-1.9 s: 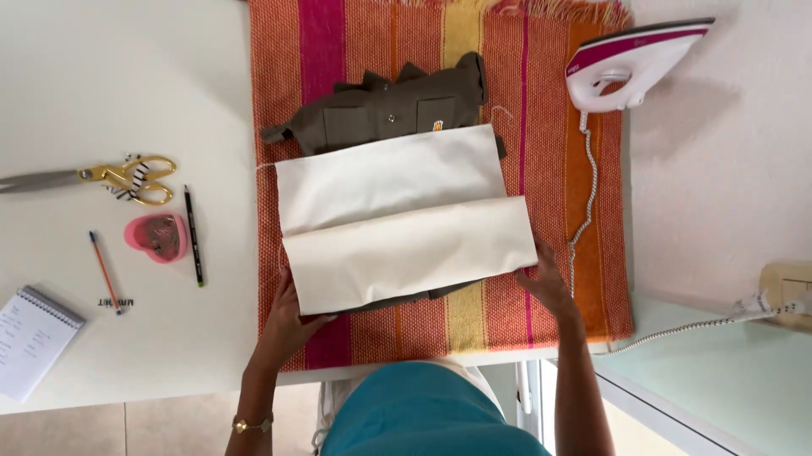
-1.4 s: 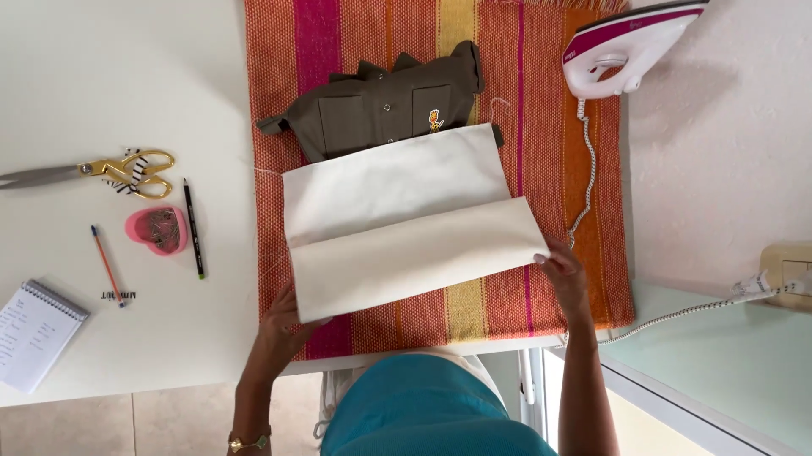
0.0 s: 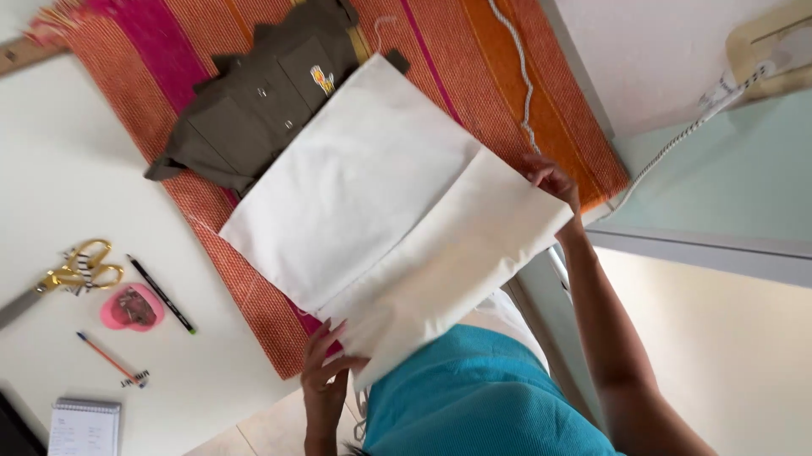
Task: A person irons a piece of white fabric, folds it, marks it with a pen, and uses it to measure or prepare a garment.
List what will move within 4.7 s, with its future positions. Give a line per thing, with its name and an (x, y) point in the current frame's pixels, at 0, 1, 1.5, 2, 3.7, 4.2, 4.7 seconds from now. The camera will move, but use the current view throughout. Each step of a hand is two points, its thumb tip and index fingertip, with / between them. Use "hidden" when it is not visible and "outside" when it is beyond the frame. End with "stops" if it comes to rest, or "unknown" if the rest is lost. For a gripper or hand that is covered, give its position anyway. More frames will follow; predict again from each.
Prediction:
white fabric piece: (387, 222) (392, 221) (382, 219) (418, 328) (343, 162) (337, 189) (337, 189)
olive green romper with patches: (260, 101) (260, 101) (260, 101) (260, 101) outside outside outside
left hand: (353, 356)/(366, 358) (384, 363)/(406, 344) (331, 358)/(305, 363) (195, 432)/(188, 428) outside (115, 340)/(61, 300) outside
right hand: (528, 187)/(535, 187) (547, 196)/(539, 179) (557, 211)/(539, 189) (766, 176)/(725, 155) (427, 72)/(433, 66) (349, 63)/(365, 52) unknown

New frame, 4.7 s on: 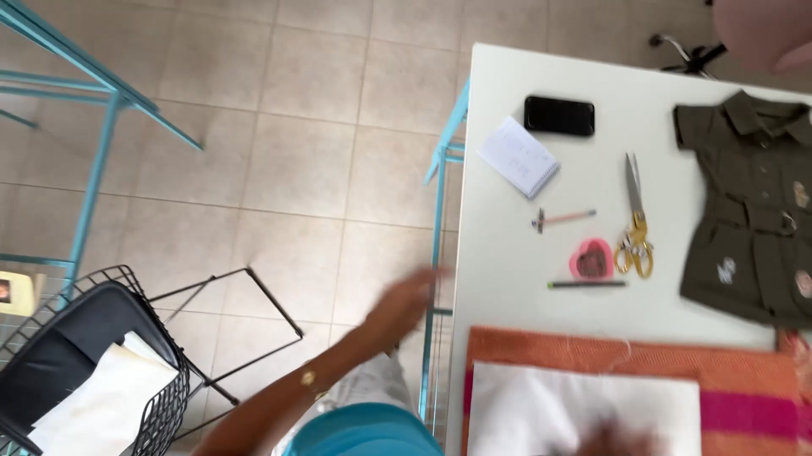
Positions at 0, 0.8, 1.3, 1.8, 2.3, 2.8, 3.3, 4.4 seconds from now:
"MARGOT" lettering transfer: (540, 220) (504, 224) (479, 237) (459, 246) (483, 346) (620, 424) (616, 431) (618, 434)
"mini" lettering transfer: hidden hidden (470, 239) hidden hidden hidden hidden (628, 429)
left hand: (436, 294)/(453, 272) (500, 198)/(532, 195) (455, 247)/(477, 239) (448, 250)/(453, 250) (489, 336)/(487, 347) (541, 406)/(544, 411) (601, 427)/(612, 441) (634, 422)/(641, 430)

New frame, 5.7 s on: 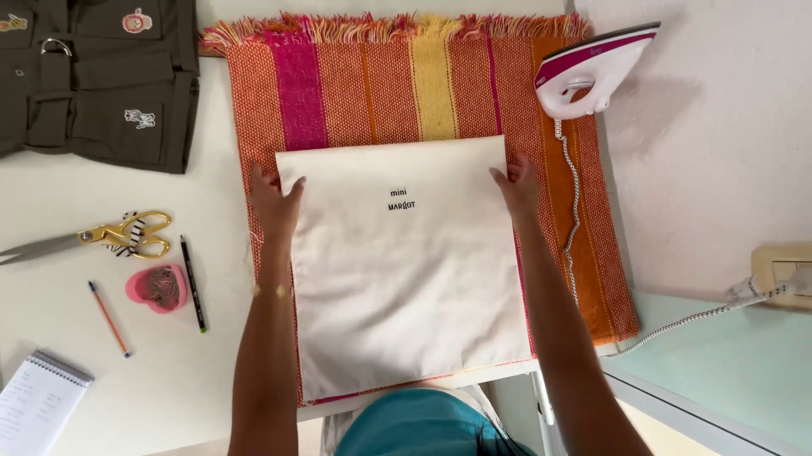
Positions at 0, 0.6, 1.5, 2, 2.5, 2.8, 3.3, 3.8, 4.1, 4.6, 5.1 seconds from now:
left hand: (303, 177)/(255, 158) (337, 208)/(337, 194) unknown
right hand: (489, 168)/(520, 151) (505, 189)/(529, 173) (522, 333)/(537, 311) (421, 204)/(426, 194) (408, 200)/(413, 197) (407, 197)/(413, 196) (395, 188)/(398, 181) (396, 190)/(400, 186) (414, 189)/(409, 179) (410, 212)/(403, 197) (410, 213)/(403, 197)

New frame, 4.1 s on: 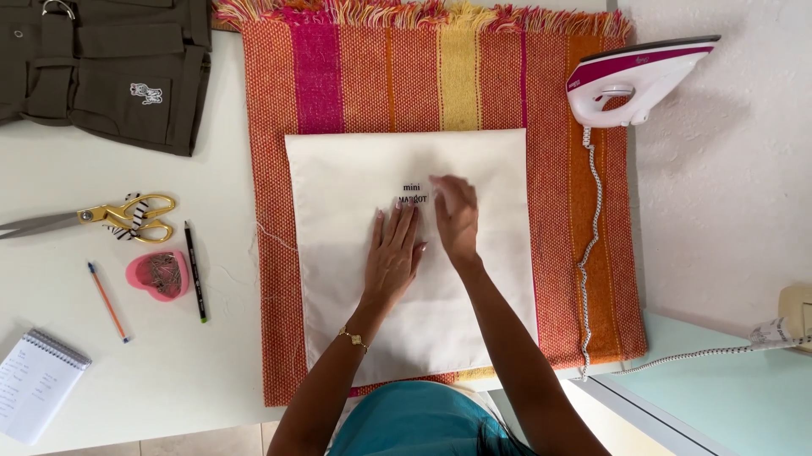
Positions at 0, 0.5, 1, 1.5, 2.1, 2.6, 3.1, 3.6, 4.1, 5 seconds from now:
white and magenta iron: (629, 84) (629, 84) (629, 84) (629, 84) (629, 84) (629, 84) (629, 84) (629, 84) (631, 77) (415, 212)
left hand: (424, 243)/(419, 209) (423, 243)/(418, 209) (419, 240)/(409, 209) (418, 241)/(407, 209) (419, 242)/(408, 210) (419, 241)/(408, 211) (419, 241)/(408, 212) (363, 247)/(343, 219) (302, 282)/(284, 259) (349, 244)/(340, 214)
right hand: (434, 189)/(429, 179) (428, 214)/(422, 198) (427, 214)/(422, 198) (428, 215)/(423, 197) (438, 214)/(432, 197) (431, 216)/(425, 200) (432, 215)/(425, 199) (597, 150)/(644, 156) (619, 102)/(645, 91) (410, 187)/(429, 194)

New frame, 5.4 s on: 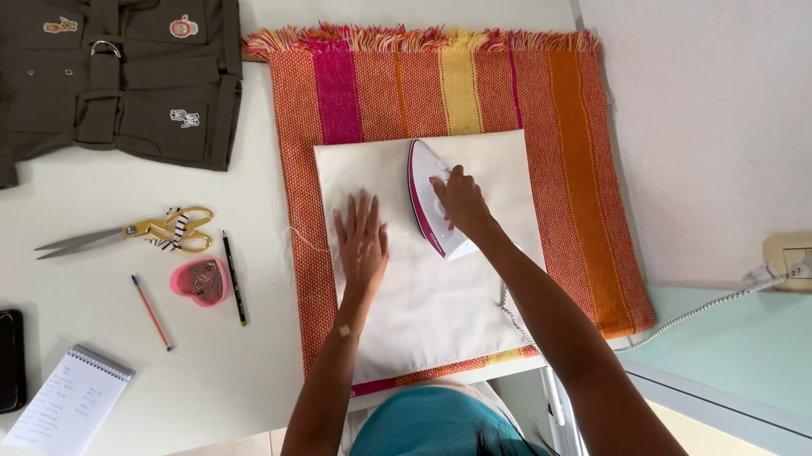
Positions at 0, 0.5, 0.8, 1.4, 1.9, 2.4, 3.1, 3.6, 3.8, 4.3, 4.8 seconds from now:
white and magenta iron: (438, 200) (437, 202) (435, 201) (434, 202) (435, 199) (437, 201) (445, 204) (457, 205) (477, 206) (444, 206) (446, 196)
left hand: (385, 225)/(377, 197) (388, 211)/(381, 183) (388, 213)/(380, 185) (387, 212)/(380, 184) (387, 213)/(380, 185) (387, 213)/(380, 185) (387, 214)/(379, 186) (387, 213)/(380, 185) (388, 214)/(380, 186) (377, 221)/(365, 192) (366, 232)/(349, 203)
right hand: (431, 182)/(448, 185) (429, 181)/(443, 185) (424, 184)/(441, 188) (427, 180)/(444, 185) (430, 177)/(446, 182) (434, 174)/(450, 180) (442, 176)/(458, 182) (456, 178)/(471, 185) (477, 178)/(490, 186) (432, 182)/(443, 191) (421, 176)/(438, 187)

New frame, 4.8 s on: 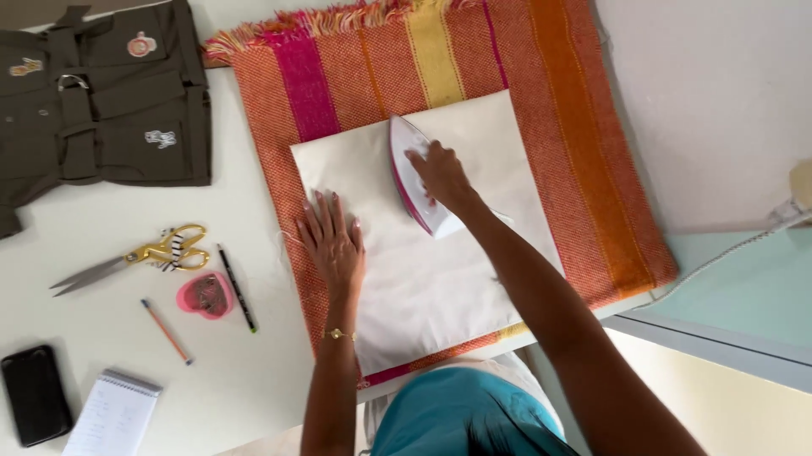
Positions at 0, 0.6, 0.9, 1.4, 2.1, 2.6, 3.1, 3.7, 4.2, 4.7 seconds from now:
left hand: (356, 222)/(334, 196) (380, 226)/(364, 198) (347, 167)/(328, 140) (337, 162)/(316, 138) stops
right hand: (399, 157)/(421, 165) (404, 156)/(427, 164) (409, 153)/(429, 163) (412, 149)/(429, 161) (410, 145)/(429, 155) (418, 136)/(434, 149) (424, 136)/(439, 147) (413, 144)/(429, 156) (411, 138)/(426, 152) (410, 138)/(425, 149)

